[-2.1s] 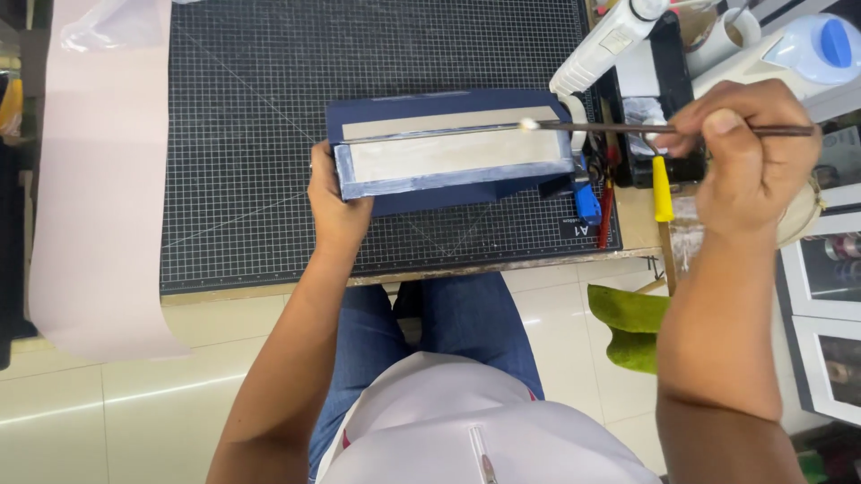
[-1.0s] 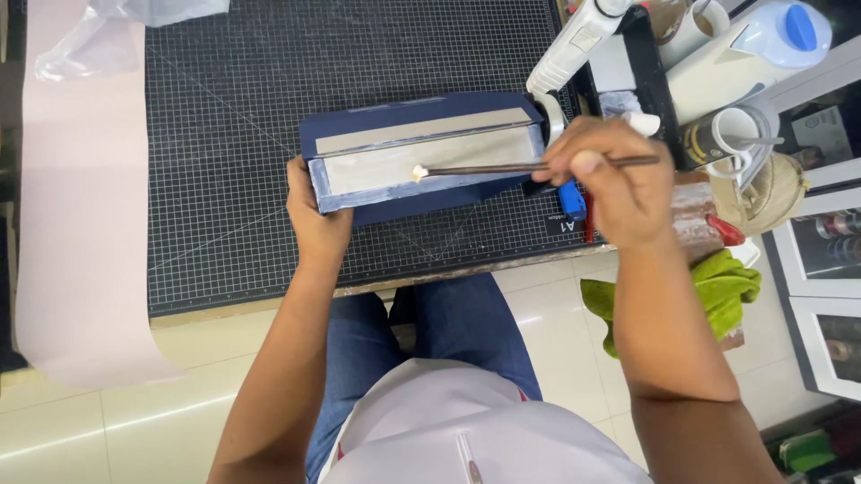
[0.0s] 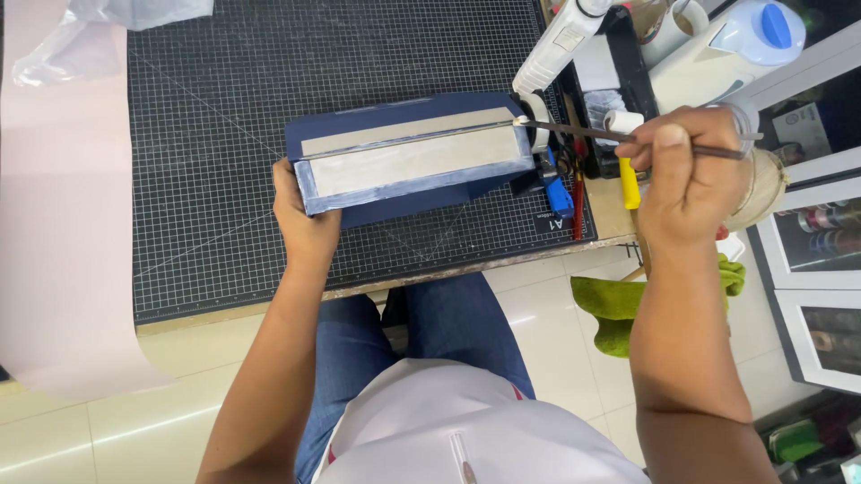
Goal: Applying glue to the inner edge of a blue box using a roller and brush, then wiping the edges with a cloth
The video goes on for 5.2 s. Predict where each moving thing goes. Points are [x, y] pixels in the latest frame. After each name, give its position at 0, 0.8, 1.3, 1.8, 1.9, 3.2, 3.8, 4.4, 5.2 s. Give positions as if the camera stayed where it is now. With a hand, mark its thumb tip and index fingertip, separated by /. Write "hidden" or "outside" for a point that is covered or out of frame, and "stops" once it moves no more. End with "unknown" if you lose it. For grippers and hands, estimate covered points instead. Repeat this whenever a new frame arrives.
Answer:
long thin glue brush: [628, 137] [631, 142] [635, 165] [648, 164] [639, 168] [373, 212] [382, 217] [465, 191] [534, 174]
right hand: [679, 126]/[660, 130] [679, 132]/[658, 141] [677, 147]/[654, 156] [698, 151]/[677, 157] [691, 152]/[670, 160] [389, 188]/[381, 214] [414, 205]/[402, 226] [484, 177]/[470, 186] [549, 164]/[535, 175]

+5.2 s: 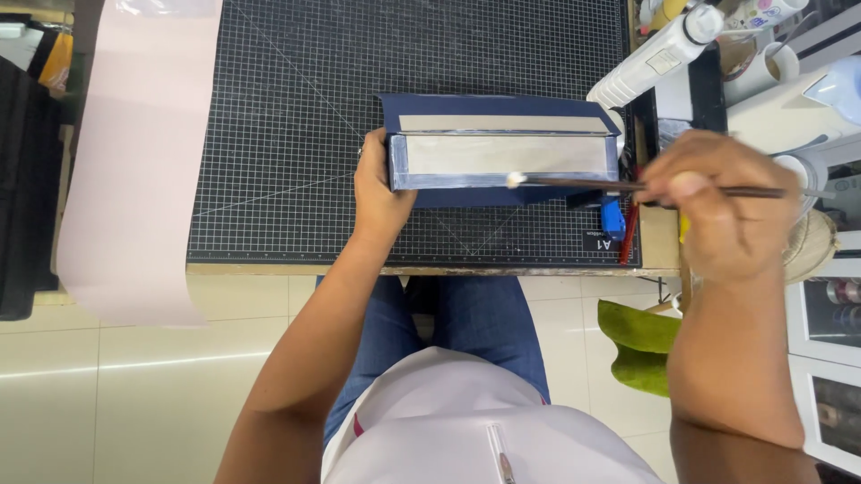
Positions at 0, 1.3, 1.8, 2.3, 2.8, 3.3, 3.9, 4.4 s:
long thin glue brush: [646, 187] [632, 199] [721, 194] [730, 200] [545, 169] [618, 160] [648, 149] [671, 137]
right hand: [668, 180]/[645, 189] [695, 192]/[669, 195] [775, 184]/[752, 188] [804, 193]/[777, 199] [626, 168]/[594, 173] [698, 154]/[679, 158] [765, 121]/[729, 138] [763, 113]/[738, 129]

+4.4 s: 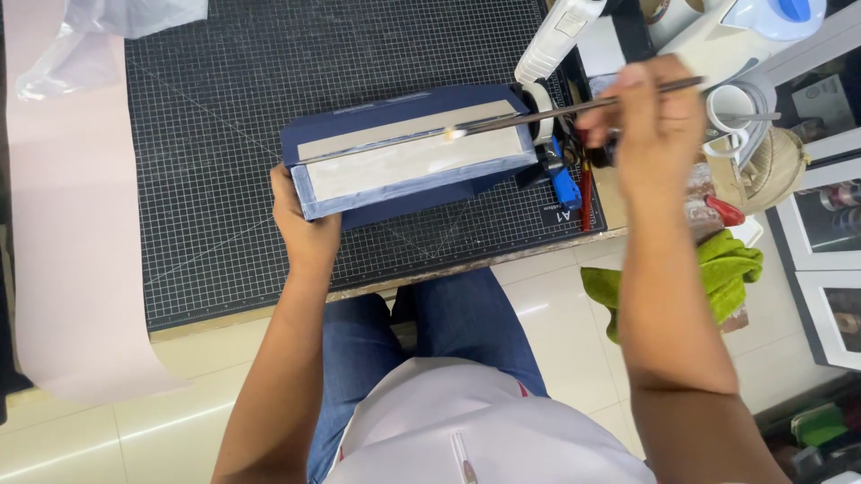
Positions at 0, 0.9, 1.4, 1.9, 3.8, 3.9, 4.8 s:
navy blue box: [409, 156] [408, 158] [405, 159] [398, 160] [389, 156] [388, 157] [392, 163]
long thin glue brush: [574, 108] [612, 108] [664, 127] [793, 142] [691, 142] stops
green cloth: [716, 276] [716, 276] [716, 276] [716, 276] hidden hidden [562, 209]
left hand: [336, 188]/[308, 166] [332, 190]/[309, 174] [332, 187]/[305, 182] [331, 184]/[306, 172] [329, 179]/[283, 152] [328, 179]/[288, 157] [324, 186]/[290, 173]
right hand: [644, 69]/[628, 89] [675, 77]/[659, 95] [733, 84]/[713, 107] [856, 128]/[831, 140] unknown

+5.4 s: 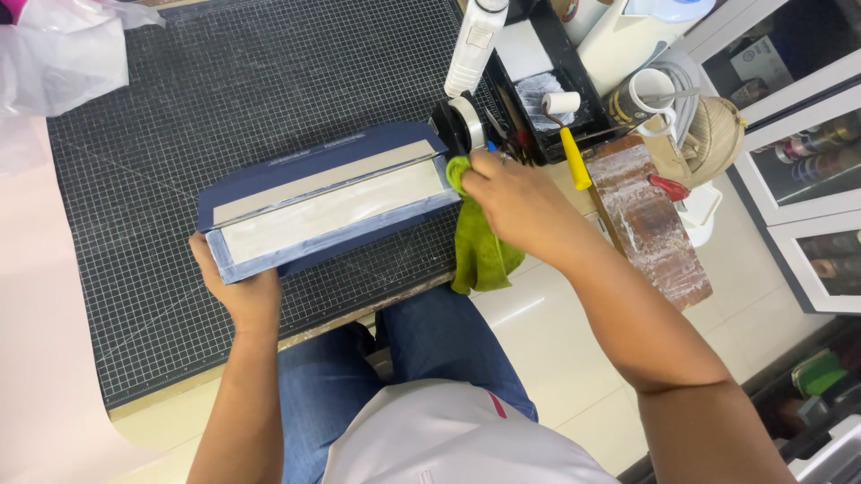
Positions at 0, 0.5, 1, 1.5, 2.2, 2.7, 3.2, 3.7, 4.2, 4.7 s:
navy blue box: [330, 203] [325, 194] [327, 192] [342, 177] [347, 165] [310, 168] [293, 177] [321, 157] [333, 150] [314, 160]
green cloth: [479, 239] [501, 244] [459, 232] [420, 241] [422, 270] [418, 292] [466, 272] [388, 300] [385, 298] [442, 283]
left hand: [264, 234]/[218, 224] [268, 231]/[226, 233] [280, 234]/[234, 236] [292, 227]/[252, 221] [299, 228]/[257, 216] [277, 222]/[231, 226] [361, 263]/[304, 251] [368, 232]/[347, 205] [377, 236]/[365, 212] [399, 241]/[343, 209]
right hand: [481, 190]/[473, 189] [503, 217]/[500, 202] [450, 170]/[462, 183] [394, 192]/[406, 193] [289, 275]/[294, 266] [394, 287]/[378, 280] [455, 274]/[485, 291] [350, 291]/[368, 287] [341, 258]/[359, 263] [445, 241]/[451, 246]

